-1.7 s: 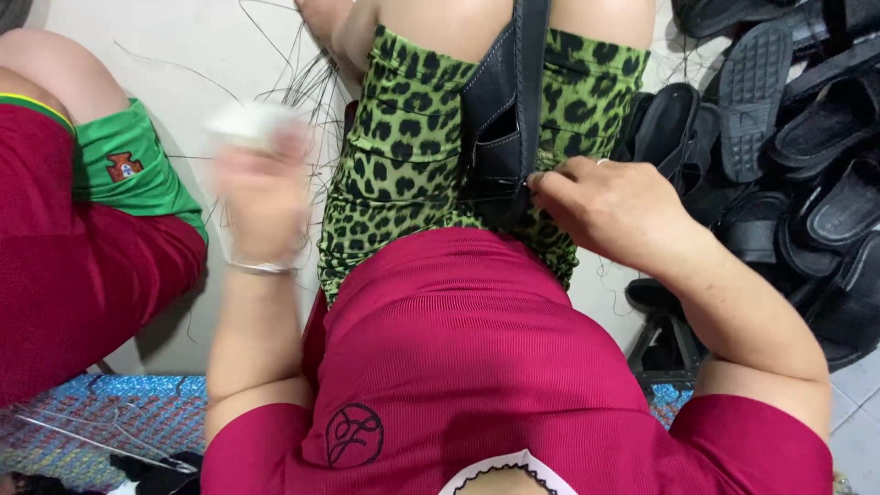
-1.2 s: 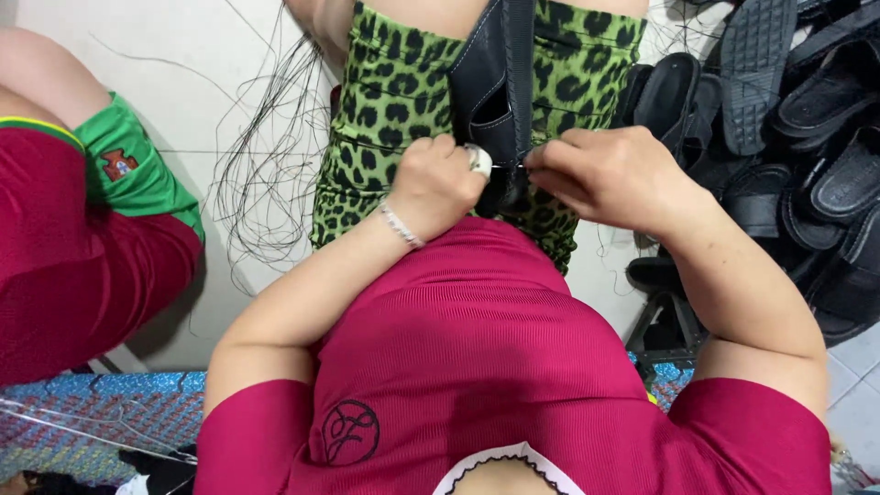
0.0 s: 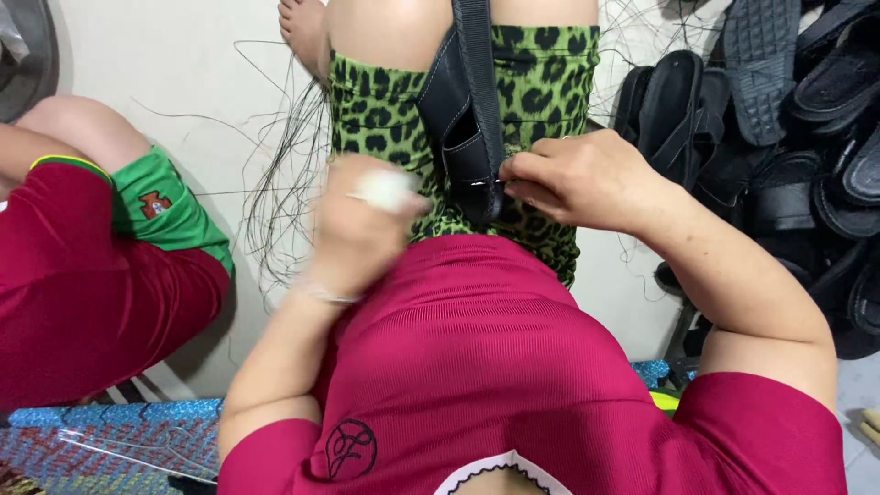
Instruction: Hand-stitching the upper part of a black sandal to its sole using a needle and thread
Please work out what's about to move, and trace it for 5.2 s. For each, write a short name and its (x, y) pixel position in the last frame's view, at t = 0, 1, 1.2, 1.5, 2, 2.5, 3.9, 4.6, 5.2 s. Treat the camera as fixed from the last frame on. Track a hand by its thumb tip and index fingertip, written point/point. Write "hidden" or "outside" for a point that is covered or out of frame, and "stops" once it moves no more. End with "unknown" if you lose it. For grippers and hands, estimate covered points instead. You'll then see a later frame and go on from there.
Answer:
black leather sandal: (465, 104) (465, 104) (465, 104) (465, 104) (461, 104) (468, 104) (472, 111) (472, 111) (483, 86)
wooden-handled stitching awl: (503, 180) (503, 174) (503, 176) (501, 177) (570, 180) (588, 160) hidden (600, 178) (534, 207)
black stitching thread: (448, 187) (479, 181) (467, 180) (472, 182) (478, 179) (477, 180) (430, 202) (408, 173) hidden
left hand: (407, 187)/(380, 171) (485, 218)/(468, 211) (484, 227)/(463, 226) (461, 201)/(461, 180) (467, 191)/(465, 148) (469, 177)/(463, 143) (379, 242)/(383, 250) (226, 81)/(251, 114) (495, 185)/(506, 144)
right hand: (511, 188)/(521, 179) (514, 182)/(526, 167) (513, 183)/(523, 168) (520, 176)/(522, 168) (581, 201)/(535, 174) (568, 183)/(568, 224) unknown

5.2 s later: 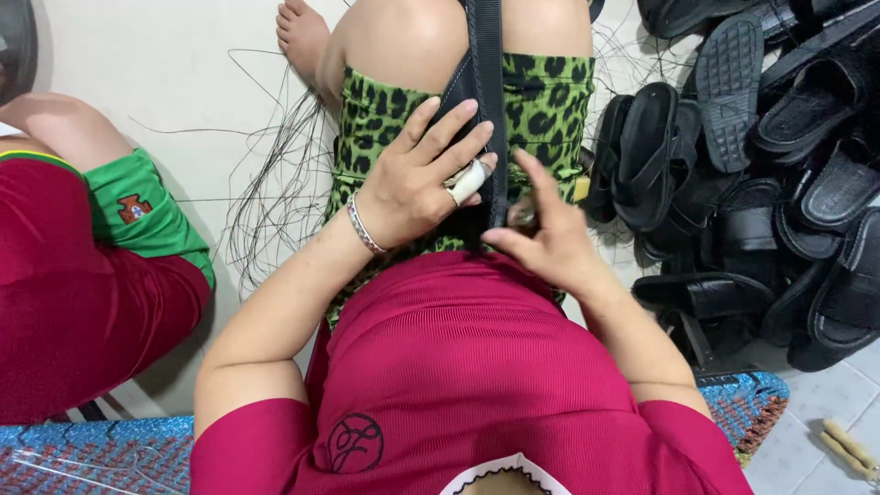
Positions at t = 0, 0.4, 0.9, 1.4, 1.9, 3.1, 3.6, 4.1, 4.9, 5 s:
black leather sandal: (480, 94) (475, 116) (483, 128) (481, 131) (480, 129) (478, 123) (481, 130) (460, 152) stops
wooden-handled stitching awl: (524, 216) (514, 252) (554, 213) (555, 213) (553, 214) (522, 219) (570, 227) (563, 222) (500, 215) (498, 214)
black stitching thread: hidden hidden hidden hidden hidden hidden (509, 215) (410, 198) (463, 228) (459, 229)
left hand: (489, 192)/(501, 153) (485, 192)/(493, 181) (489, 187)/(495, 179) (488, 187)/(498, 177) (493, 182)/(499, 176) (490, 187)/(478, 187) (493, 217)/(488, 208) (127, 78)/(130, 71) (446, 262)/(449, 244) (436, 257)/(442, 245)
right hand: (488, 234)/(527, 151) (483, 258)/(506, 184) (552, 232)/(523, 212) (559, 225)/(522, 208) (562, 222)/(522, 208) (530, 222)/(526, 209) (590, 209)/(547, 199) (798, 213)/(799, 171) (510, 223)/(518, 209) (507, 219)/(515, 204)

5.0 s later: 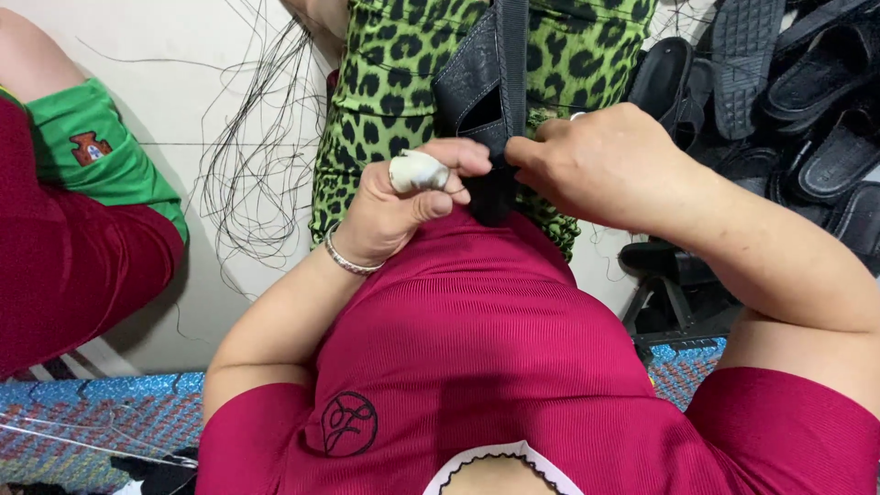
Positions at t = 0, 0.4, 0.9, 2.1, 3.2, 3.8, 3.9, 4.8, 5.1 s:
black leather sandal: (487, 94) (487, 94) (487, 94) (487, 94) (487, 94) (487, 94) (487, 94) (499, 72) (498, 68)
wooden-handled stitching awl: (514, 169) (505, 167) (515, 143) hidden hidden hidden hidden hidden hidden
black stitching thread: (481, 173) (470, 172) (465, 158) (552, 206) (544, 155) (404, 146) (401, 149) hidden hidden
left hand: (454, 204)/(461, 191) (450, 176)/(460, 158) (468, 188)/(461, 160) (491, 175)/(472, 178) (431, 143)/(465, 181) (209, 99)/(251, 136) (217, 99)/(250, 137) (492, 170)/(498, 107) (503, 162)/(505, 133)
right hand: (530, 170)/(539, 154) (521, 166)/(528, 151) (522, 154)/(521, 143) (573, 219)/(565, 240) (683, 129)/(690, 110) (553, 103)/(533, 154) (556, 98)/(548, 144) (585, 175)/(533, 145) (513, 174)/(511, 174)

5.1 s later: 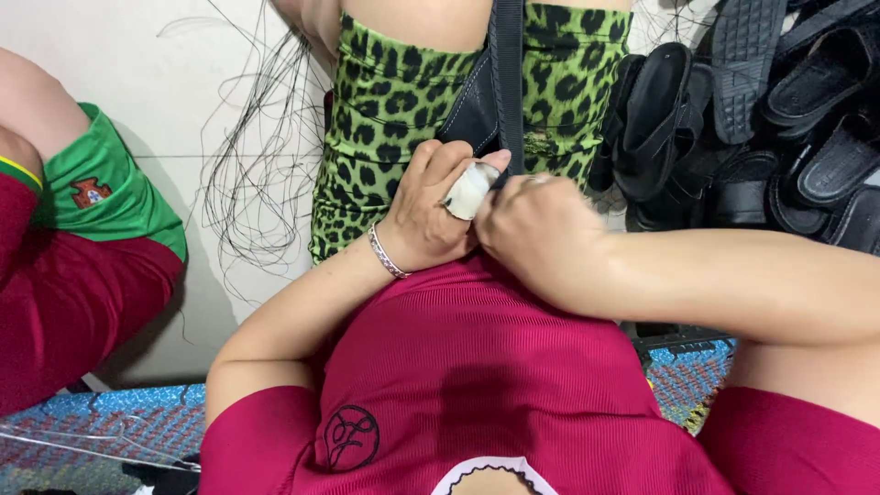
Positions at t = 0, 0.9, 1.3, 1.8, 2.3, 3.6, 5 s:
black leather sandal: (492, 104) (484, 120) stops
wooden-handled stitching awl: hidden hidden (599, 201) (528, 194) hidden (548, 192) hidden
black stitching thread: hidden (469, 157) (432, 185) (435, 187) (411, 180) hidden (454, 208)
left hand: (499, 194)/(501, 167) (477, 219)/(471, 179) (407, 203)/(394, 174) (404, 200)/(402, 174) (352, 180)/(371, 166) (474, 205)/(442, 117) (428, 234)/(430, 228)
right hand: (510, 201)/(508, 199) (517, 182)/(518, 169) (570, 228)/(554, 184) (540, 175)/(534, 169) (853, 132)/(864, 101) (571, 211)/(538, 183) (538, 170)/(553, 152)

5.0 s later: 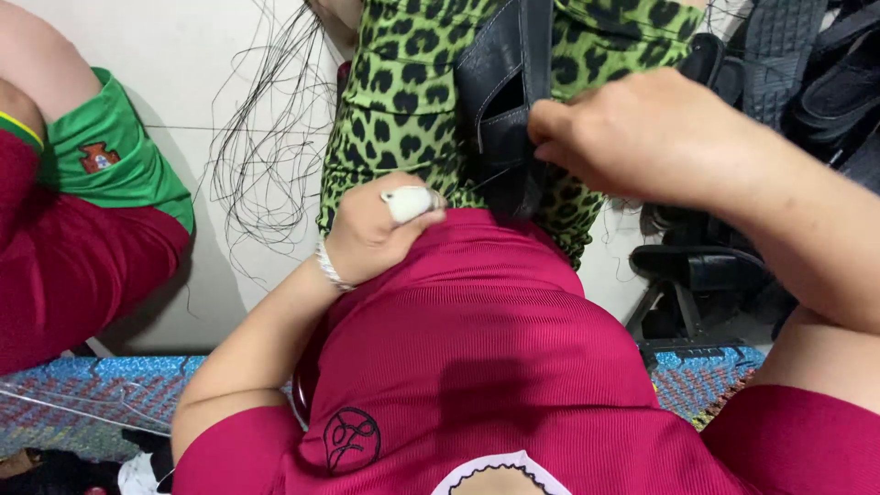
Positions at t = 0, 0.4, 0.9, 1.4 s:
black leather sandal: (503, 88) (503, 88) (489, 90) (525, 99)
black stitching thread: (465, 186) (464, 155) (483, 152) (457, 173)
left hand: (436, 212)/(438, 205) (472, 188)/(458, 156) (480, 187)/(472, 130) (405, 149)/(401, 116)
right hand: (555, 148)/(573, 130) (536, 138)/(532, 139) (614, 173)/(552, 130) (591, 244)/(590, 258)

